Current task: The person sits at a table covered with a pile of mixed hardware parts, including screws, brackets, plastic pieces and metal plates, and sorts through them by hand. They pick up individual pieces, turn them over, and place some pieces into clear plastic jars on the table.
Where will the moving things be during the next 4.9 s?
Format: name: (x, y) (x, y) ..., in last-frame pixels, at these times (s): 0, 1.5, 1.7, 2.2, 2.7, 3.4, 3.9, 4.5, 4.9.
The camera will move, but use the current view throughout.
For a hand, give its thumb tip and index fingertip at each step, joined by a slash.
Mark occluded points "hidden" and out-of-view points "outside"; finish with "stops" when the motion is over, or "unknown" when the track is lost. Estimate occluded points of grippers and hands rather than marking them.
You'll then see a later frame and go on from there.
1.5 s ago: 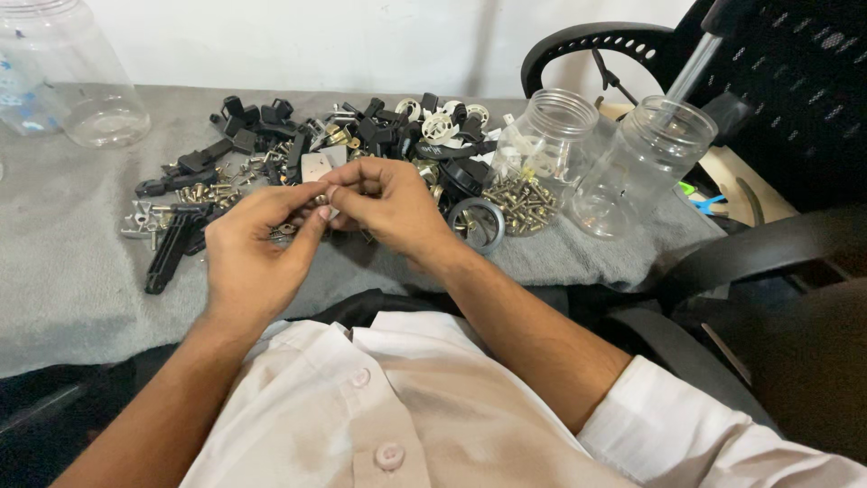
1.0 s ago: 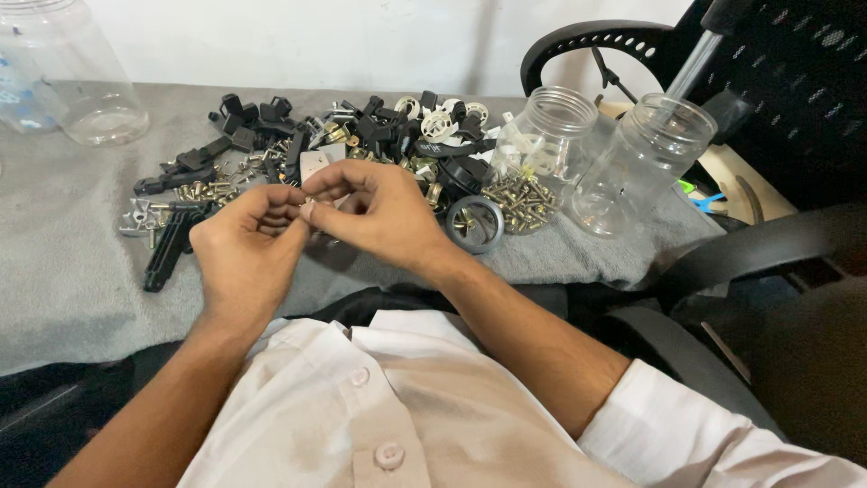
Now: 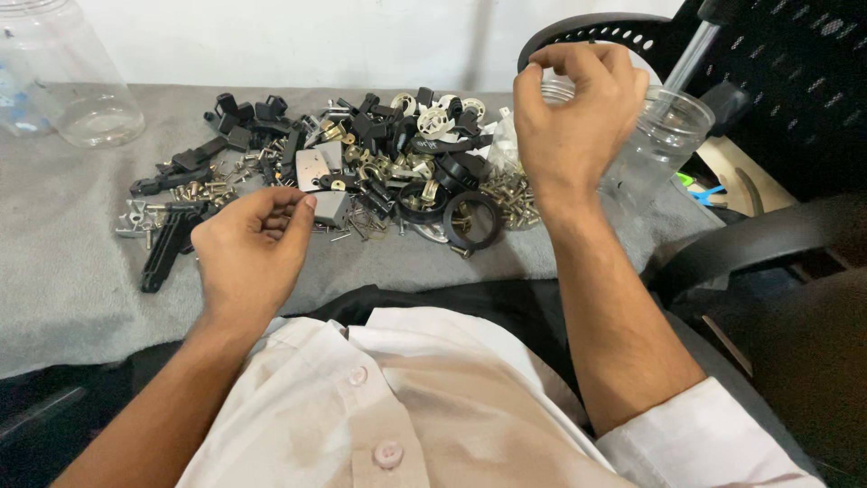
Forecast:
black plastic ring: (421, 201) (349, 218) (370, 173) (410, 203) stops
gray rectangular block: (329, 207) (312, 226) (315, 222) (296, 227) stops
left hand: (310, 199)/(300, 192) (332, 230)/(322, 180) (335, 237)/(324, 188) (313, 232)/(312, 190) (307, 228)/(312, 204) (349, 245)/(328, 218) (344, 247)/(332, 222) (318, 213)/(305, 188) (316, 212)/(302, 196)
right hand: (539, 72)/(538, 63) (359, 226)/(337, 191) (381, 184)/(367, 163) (409, 161)/(396, 148) (360, 181)/(351, 164) (356, 189)/(352, 182) (351, 200)/(346, 186) (321, 197)/(316, 165) (324, 206)/(316, 192)

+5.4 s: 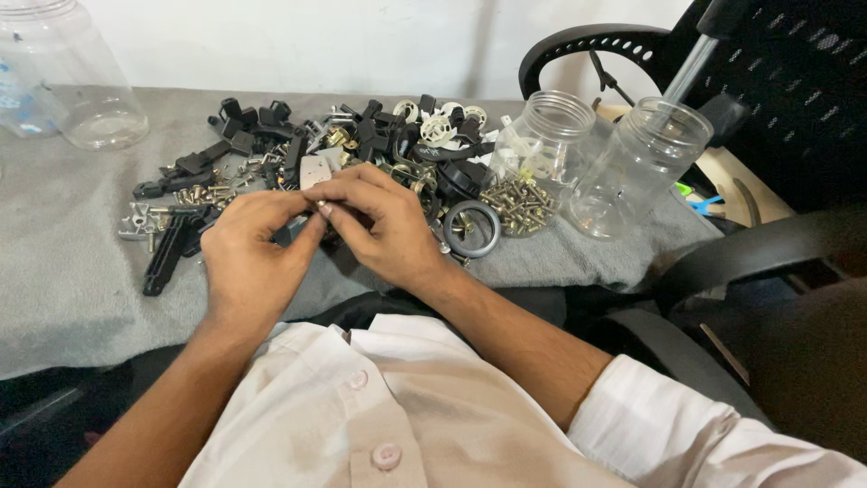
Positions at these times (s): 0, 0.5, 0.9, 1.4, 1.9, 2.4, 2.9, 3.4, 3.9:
small metal screw: (320, 203) (335, 196) (435, 96) hidden hidden hidden hidden hidden hidden
left hand: (317, 217)/(307, 199) (320, 213)/(311, 197) (321, 216)/(312, 201) (321, 219)/(313, 204) (331, 232)/(324, 209) (321, 233)/(323, 222) (317, 228)/(313, 219) (311, 217)/(306, 203) (305, 225)/(302, 206)
right hand: (328, 209)/(317, 191) (333, 202)/(337, 182) (433, 96)/(434, 76) (551, 93)/(552, 67) (377, 164)/(367, 150) (333, 193)/(331, 183) (338, 206)/(347, 187) (336, 189)/(342, 177) (316, 214)/(314, 182)

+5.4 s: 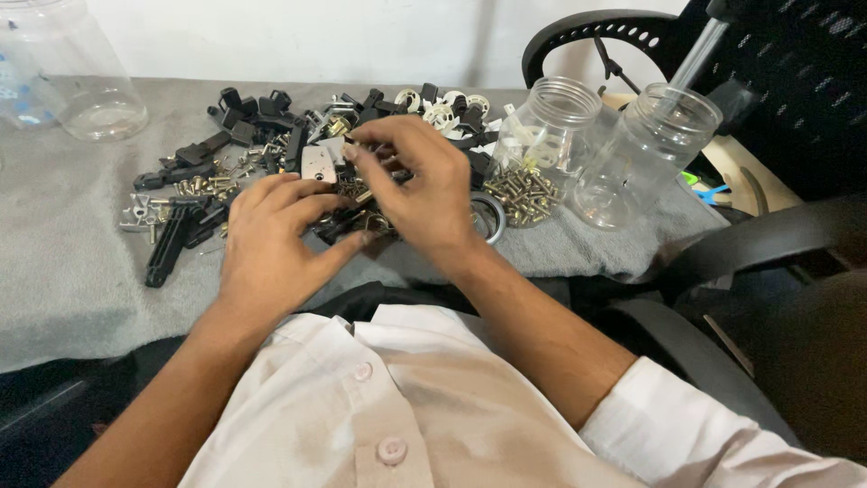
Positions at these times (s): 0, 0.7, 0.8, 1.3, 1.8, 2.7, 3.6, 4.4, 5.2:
left hand: (357, 242)/(340, 205) (345, 233)/(329, 195) (342, 230)/(329, 198) (326, 218)/(317, 206) (301, 205)/(296, 191) (303, 188)/(290, 166) (296, 183)/(262, 175) (253, 195)/(243, 188) (253, 199)/(246, 193)
right hand: (356, 151)/(359, 134) (543, 69)/(552, 71) (536, 70)/(545, 71) (344, 228)/(347, 224) (354, 207)/(351, 200) (321, 190)/(321, 181) (296, 163)/(279, 130) (277, 187)/(262, 163) (287, 112)/(279, 98)

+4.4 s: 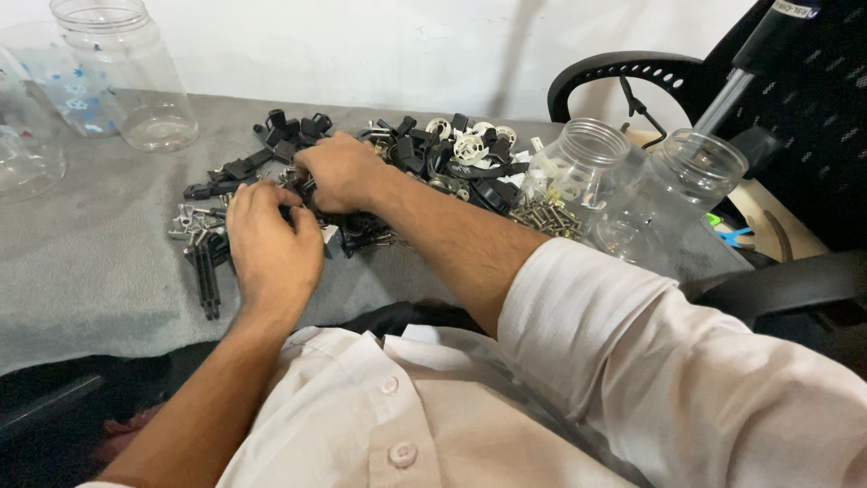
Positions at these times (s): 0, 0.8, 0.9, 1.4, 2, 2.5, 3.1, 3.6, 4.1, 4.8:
left hand: (298, 208)/(289, 200) (299, 211)/(292, 205) (305, 207)/(300, 195) (330, 206)/(325, 202) (359, 234)/(357, 209) (351, 227)/(354, 206) (363, 242)/(365, 228) (370, 241)/(363, 232) (365, 235)/(362, 217) (371, 240)/(373, 217)
right hand: (318, 202)/(306, 179) (337, 134)/(330, 120) (345, 148)/(339, 134) (398, 238)/(382, 227) (425, 227)/(415, 217) (411, 225)/(405, 214) (390, 241)/(387, 233) (384, 251)/(381, 232) (381, 230)/(381, 211) (374, 233)/(389, 220)

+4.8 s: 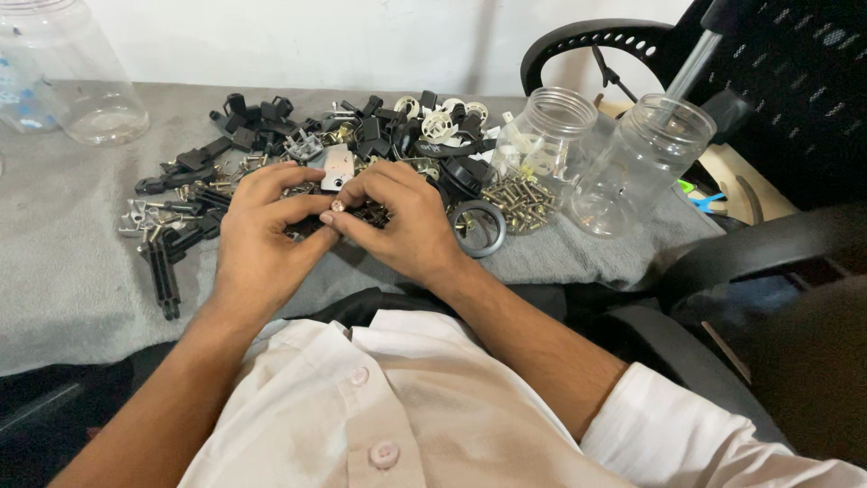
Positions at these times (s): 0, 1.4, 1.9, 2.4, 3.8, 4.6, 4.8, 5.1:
small metal screw: (337, 206) (331, 203) (357, 159) (555, 55) hidden hidden hidden hidden
left hand: (332, 225)/(332, 201) (324, 219)/(331, 195) (341, 230)/(338, 209) (346, 238)/(341, 218) (330, 229)/(329, 209) (332, 221)/(328, 201) (333, 211)/(323, 195) (327, 203)/(320, 185)
right hand: (333, 217)/(347, 203) (327, 218)/(338, 199) (359, 166)/(363, 147) (544, 59)/(550, 51) (351, 230)/(346, 211) (346, 192)/(346, 181) (348, 194)/(349, 185) (342, 208)/(342, 198)

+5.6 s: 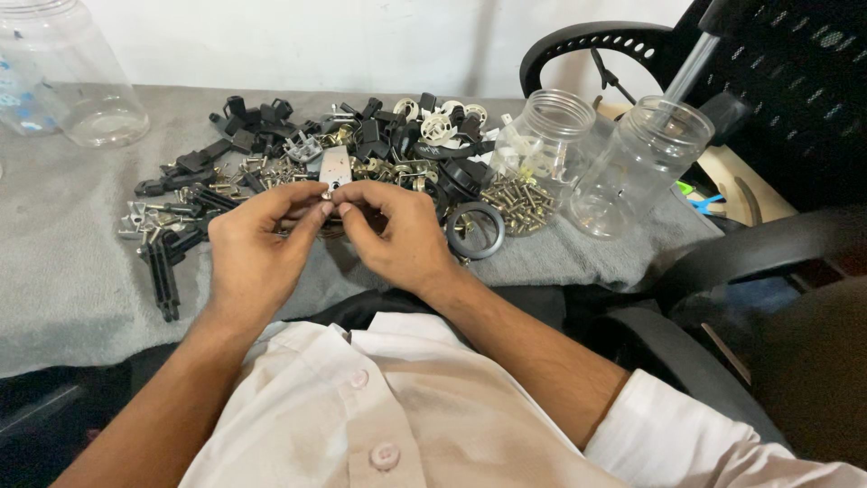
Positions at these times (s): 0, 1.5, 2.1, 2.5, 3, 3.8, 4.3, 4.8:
small metal screw: (327, 195) (453, 67) (539, 81) hidden hidden hidden hidden hidden
left hand: (323, 206)/(319, 184) (324, 220)/(316, 204) (323, 224)/(320, 211) (324, 225)/(321, 213) (349, 242)/(352, 220) (353, 250)/(362, 231) (359, 232)/(359, 217) (345, 210)/(335, 191)
right hand: (345, 209)/(338, 196) (448, 68)/(457, 55) (530, 86)/(540, 77) (520, 78)/(529, 68) (372, 181)/(370, 168) (372, 202)/(367, 190) (375, 199)/(367, 189) (354, 222)/(352, 198)

